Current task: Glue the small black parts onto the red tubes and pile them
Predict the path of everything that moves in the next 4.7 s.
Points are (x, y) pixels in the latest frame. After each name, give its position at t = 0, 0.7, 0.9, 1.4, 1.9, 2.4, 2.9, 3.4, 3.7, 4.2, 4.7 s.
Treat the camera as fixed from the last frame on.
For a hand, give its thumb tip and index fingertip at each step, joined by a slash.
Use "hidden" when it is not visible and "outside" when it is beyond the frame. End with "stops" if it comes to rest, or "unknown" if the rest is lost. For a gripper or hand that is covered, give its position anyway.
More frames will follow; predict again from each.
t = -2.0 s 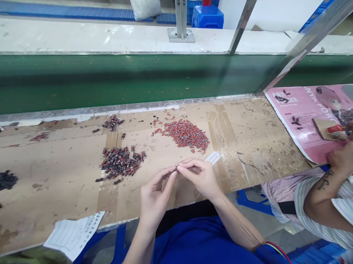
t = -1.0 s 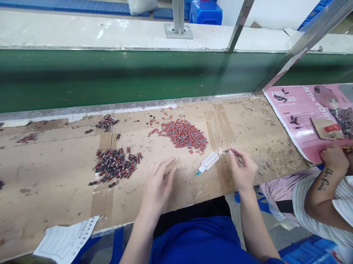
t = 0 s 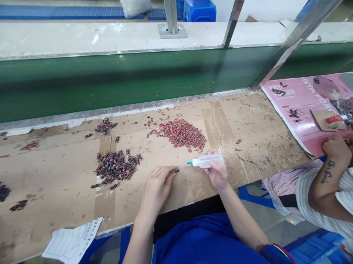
small glue bottle with blue tip: (207, 161) (195, 163) (194, 162) (194, 163) (203, 162) (206, 159) (209, 157) stops
small black part: (176, 171) (178, 171) (178, 170) (178, 170) (176, 169) (171, 169) (172, 166) stops
small red tube: hidden hidden hidden hidden hidden (189, 149) (187, 149) (179, 156) (177, 158) (174, 163) (172, 164)
right hand: (208, 160)/(206, 155) (192, 163)/(193, 168) (192, 163)/(193, 169) (192, 163)/(193, 170) (199, 160)/(200, 162) (190, 151)/(187, 152) (189, 152)/(183, 150) (182, 156)/(175, 154) (177, 158)/(176, 158) (172, 161)/(173, 161) (172, 164)/(172, 164)

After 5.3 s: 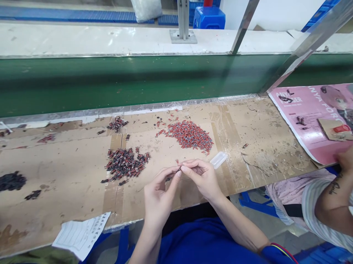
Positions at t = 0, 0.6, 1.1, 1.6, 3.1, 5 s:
small glue bottle with blue tip: (217, 161) (217, 161) (217, 161) (217, 162) (205, 167) (211, 155)
small black part: (180, 167) (186, 168) (229, 155) hidden hidden hidden
small red tube: (181, 166) (188, 168) (230, 154) hidden hidden hidden
small black part: hidden hidden (168, 174) (168, 174) (185, 172) (164, 171)
left hand: (181, 173)/(180, 169) (187, 173)/(188, 168) (197, 169)/(196, 158) (165, 173)/(165, 172) (182, 173)/(181, 169) (163, 174)/(164, 171)
right hand: (181, 169)/(182, 168) (189, 170)/(185, 167) (232, 157)/(230, 154) (217, 163)/(214, 155) (200, 166)/(200, 168) unknown

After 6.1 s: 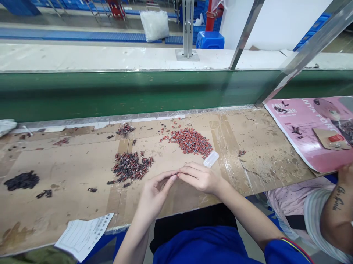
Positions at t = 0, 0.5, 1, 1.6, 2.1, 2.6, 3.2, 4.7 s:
small glue bottle with blue tip: (210, 160) (210, 160) (210, 160) (210, 161) (219, 165) (205, 169) (202, 168) (209, 167)
small black part: (176, 174) (182, 174) (190, 170) hidden hidden hidden hidden hidden
small red tube: (178, 173) (185, 174) (193, 169) hidden hidden hidden hidden hidden
small black part: hidden hidden hidden (170, 177) (185, 173) (184, 173) (184, 173) (181, 173)
left hand: (178, 176)/(178, 174) (184, 176)/(186, 174) (191, 173)/(189, 164) (173, 177)/(173, 177) (182, 174)/(185, 174) (181, 175)/(181, 172) (181, 175)/(181, 173) (177, 175)/(181, 173)
right hand: (180, 177)/(178, 179) (184, 178)/(182, 171) (195, 169)/(192, 167) (209, 155)/(219, 150) (218, 160)/(213, 162) (200, 165)/(201, 172) (197, 166)/(197, 170) (198, 155)/(198, 159)

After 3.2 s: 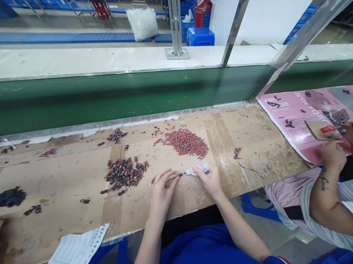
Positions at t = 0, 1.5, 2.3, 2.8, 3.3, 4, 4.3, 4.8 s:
small black part: (180, 175) (177, 175) (173, 169) (172, 169) (171, 169) (221, 150) hidden hidden
small red tube: hidden (197, 156) (177, 166) (174, 168) (173, 168) (223, 149) hidden hidden
small black part: hidden hidden hidden hidden hidden hidden (164, 187) (170, 177)
left hand: (177, 177)/(178, 175) (173, 178)/(178, 175) (171, 174)/(173, 169) (171, 173)/(172, 169) (171, 172)/(171, 169) (173, 171)/(167, 162) (162, 184)/(162, 184) (168, 179)/(171, 177)
right hand: (193, 167)/(194, 171) (194, 155)/(194, 159) (179, 164)/(176, 164) (174, 168)/(172, 170) (172, 169)/(170, 171) (221, 151)/(219, 151) (223, 154)/(216, 154) (199, 172)/(202, 166)

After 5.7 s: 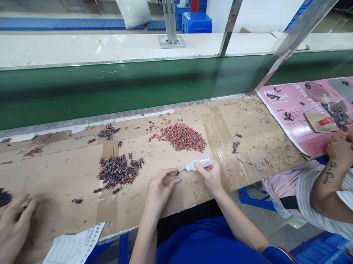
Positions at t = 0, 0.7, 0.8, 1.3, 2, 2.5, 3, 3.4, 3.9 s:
small glue bottle with blue tip: (199, 164) (194, 166) (194, 166) (193, 165) (193, 158) stops
small black part: (177, 174) (177, 174) (178, 174) (177, 174) (164, 171) (165, 173) (161, 169) (164, 169) (166, 169)
small red tube: hidden hidden hidden hidden hidden (192, 146) (168, 153) (165, 168) (167, 167)
left hand: (178, 176)/(177, 172) (177, 175)/(176, 176) (177, 175)/(176, 177) (176, 175)/(176, 177) (162, 174)/(161, 173) (163, 176)/(164, 173) (160, 173)/(162, 168) (163, 174)/(164, 169) (168, 176)/(168, 170)
right hand: (194, 163)/(197, 165) (190, 165)/(192, 169) (190, 165)/(192, 169) (189, 165)/(191, 169) (199, 154)/(205, 145) (191, 147)/(191, 148) (170, 156)/(165, 152) (163, 167)/(161, 167) (167, 170)/(163, 170)

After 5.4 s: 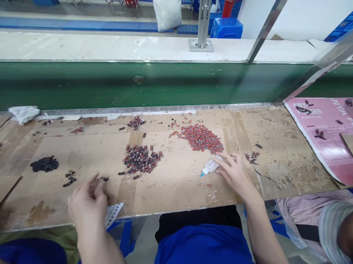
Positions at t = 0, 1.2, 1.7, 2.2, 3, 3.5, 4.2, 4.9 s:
small glue bottle with blue tip: (211, 166) (213, 173) (212, 173) (212, 174) (220, 171) stops
small black part: (104, 179) (190, 175) (191, 174) (190, 175) (186, 175) (194, 177) (195, 179) (198, 179)
small red tube: (209, 186) (209, 186) (209, 186) (209, 186) (208, 186) (199, 177) stops
left hand: (104, 182)/(105, 180) (188, 177)/(187, 171) (188, 177)/(186, 172) (188, 177)/(186, 172) (183, 176)/(187, 176) (190, 179)/(192, 177) (192, 182)/(194, 180) (197, 184)/(196, 179)
right hand: (218, 167)/(210, 159) (208, 171)/(208, 176) (207, 170)/(208, 178) (207, 171)/(208, 178) (209, 184)/(209, 185) (202, 178)/(196, 178) (196, 180)/(193, 179) (199, 180)/(197, 178)

